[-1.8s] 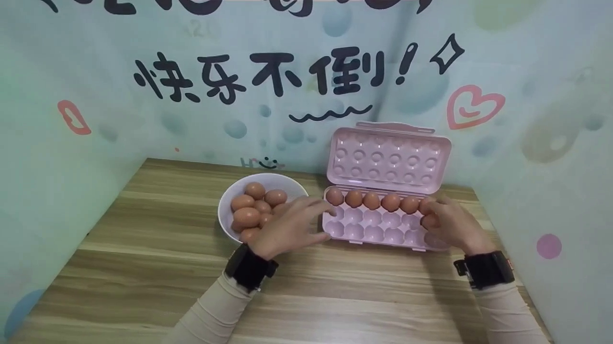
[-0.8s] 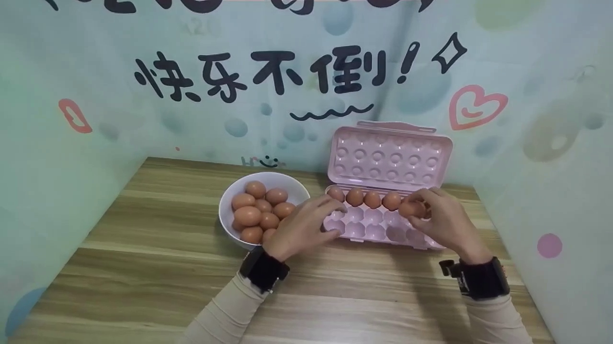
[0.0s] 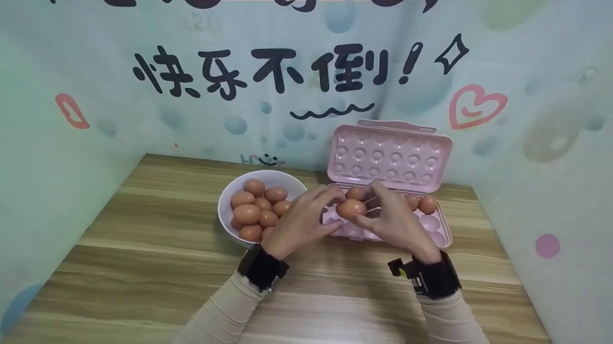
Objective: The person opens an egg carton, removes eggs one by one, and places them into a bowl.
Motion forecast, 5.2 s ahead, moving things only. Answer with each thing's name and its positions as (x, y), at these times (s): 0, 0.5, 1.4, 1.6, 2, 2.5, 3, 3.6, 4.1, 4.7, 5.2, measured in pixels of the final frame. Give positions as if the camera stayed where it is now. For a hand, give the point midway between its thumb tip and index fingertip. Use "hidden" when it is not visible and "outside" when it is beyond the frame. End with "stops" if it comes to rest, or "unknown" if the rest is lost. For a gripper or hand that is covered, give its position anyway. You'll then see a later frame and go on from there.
brown egg: (351, 209) (329, 208) (274, 218) (274, 218) (275, 217) hidden hidden hidden hidden hidden hidden
brown egg: (334, 194) (334, 194) (334, 194) (334, 194) (334, 194) (334, 194) (334, 194) (330, 193) (335, 190) (341, 203) (336, 212)
left hand: (343, 204) (330, 200) (276, 210) (275, 210) (284, 208) (296, 204) (299, 201) (299, 199) (299, 195) (309, 194) (324, 206)
right hand: (350, 201) (347, 201) (359, 197) (359, 198) (358, 197) (344, 192) (333, 186) (329, 193) (333, 186) (340, 196) (338, 204)

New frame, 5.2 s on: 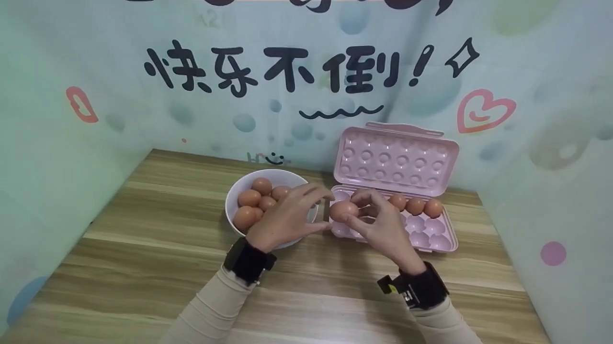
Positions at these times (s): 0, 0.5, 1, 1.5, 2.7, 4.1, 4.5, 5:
brown egg: (344, 211) (336, 214) (307, 199) hidden (302, 204) stops
left hand: (331, 205) (338, 207) (311, 192) unknown
right hand: (345, 203) (340, 205) (365, 191) (369, 191) (374, 187) (355, 197) (356, 195) (357, 191)

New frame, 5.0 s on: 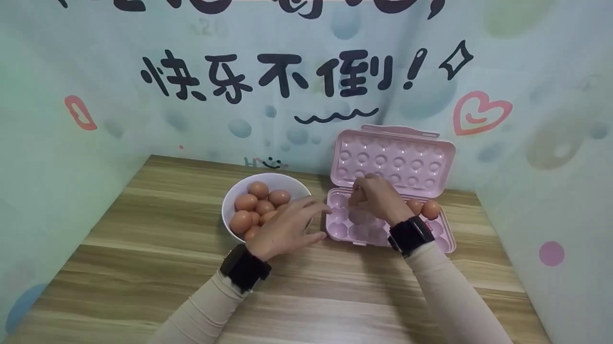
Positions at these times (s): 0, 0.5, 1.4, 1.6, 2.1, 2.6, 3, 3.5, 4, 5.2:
brown egg: (358, 196) (358, 204) (338, 223) (321, 211) (272, 198) (265, 204) (266, 204) (273, 201) hidden (274, 203)
left hand: (327, 216) (331, 209) (342, 216) (324, 206) (273, 194) (264, 199) (262, 200) (268, 197) (294, 198) (329, 212)
right hand: (354, 194) (357, 199) (342, 216) (350, 209) (363, 202) (362, 202) (362, 203) (367, 202) (369, 201) (377, 201)

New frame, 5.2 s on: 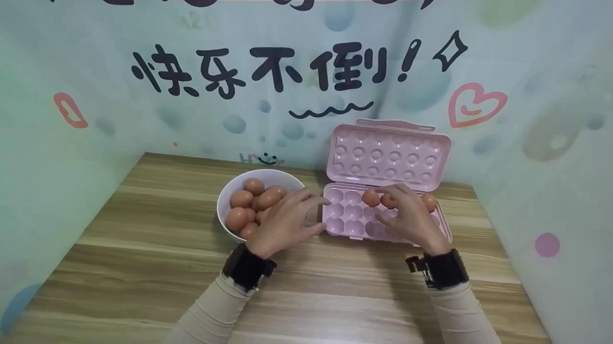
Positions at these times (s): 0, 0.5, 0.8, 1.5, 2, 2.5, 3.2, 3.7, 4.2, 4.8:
brown egg: (371, 198) (370, 197) (368, 197) (368, 197) (369, 196) (370, 196) (345, 223) (333, 220) (291, 215) (285, 224)
left hand: (325, 206) (326, 209) (326, 210) (327, 210) (328, 210) (328, 203) (342, 215) (335, 211) (293, 208) (288, 217)
right hand: (373, 195) (367, 196) (366, 197) (364, 195) (365, 192) (366, 190) (344, 215) (342, 213) (367, 196) (373, 195)

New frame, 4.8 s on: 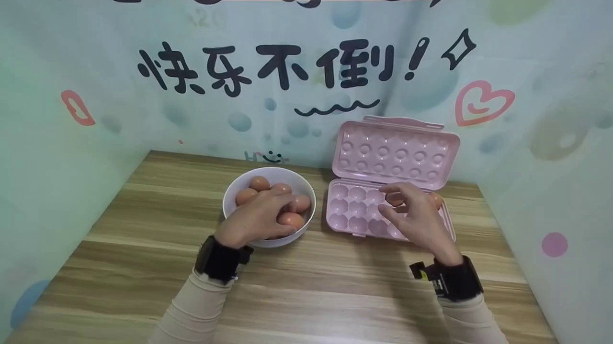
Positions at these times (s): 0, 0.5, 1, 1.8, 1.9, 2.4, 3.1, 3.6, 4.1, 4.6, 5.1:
brown egg: (395, 198) (395, 198) (395, 198) (395, 198) (395, 198) (395, 196) (393, 197) (395, 189) (385, 193) (367, 212) (358, 218)
left hand: (293, 214) (288, 219) (295, 207) (334, 210) (337, 212) (348, 228) (350, 229) (352, 221) (350, 208) (355, 208) (358, 213)
right hand: (378, 193) (380, 193) (393, 188) (399, 189) (399, 189) (392, 192) (392, 192) (393, 183) (384, 188) (366, 207) (356, 212)

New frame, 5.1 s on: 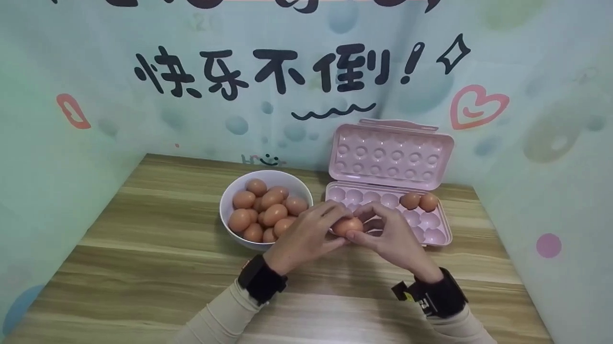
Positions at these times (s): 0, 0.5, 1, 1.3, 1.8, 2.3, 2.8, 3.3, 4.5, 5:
brown egg: (348, 226) (304, 210) (266, 221) (260, 228) (256, 230) (256, 232) hidden hidden (254, 232) (254, 232)
brown egg: (410, 201) (410, 201) (410, 201) (410, 201) (410, 201) (410, 201) (410, 201) (410, 201) (408, 199) (392, 193)
left hand: (350, 220) (306, 205) (271, 211) (276, 212) (274, 210) (263, 219) (294, 204) (325, 206) (338, 221) (335, 208)
right hand: (348, 220) (372, 202) (396, 192) (397, 193) (397, 195) (402, 194) (408, 188) (408, 190) (406, 201) (392, 188)

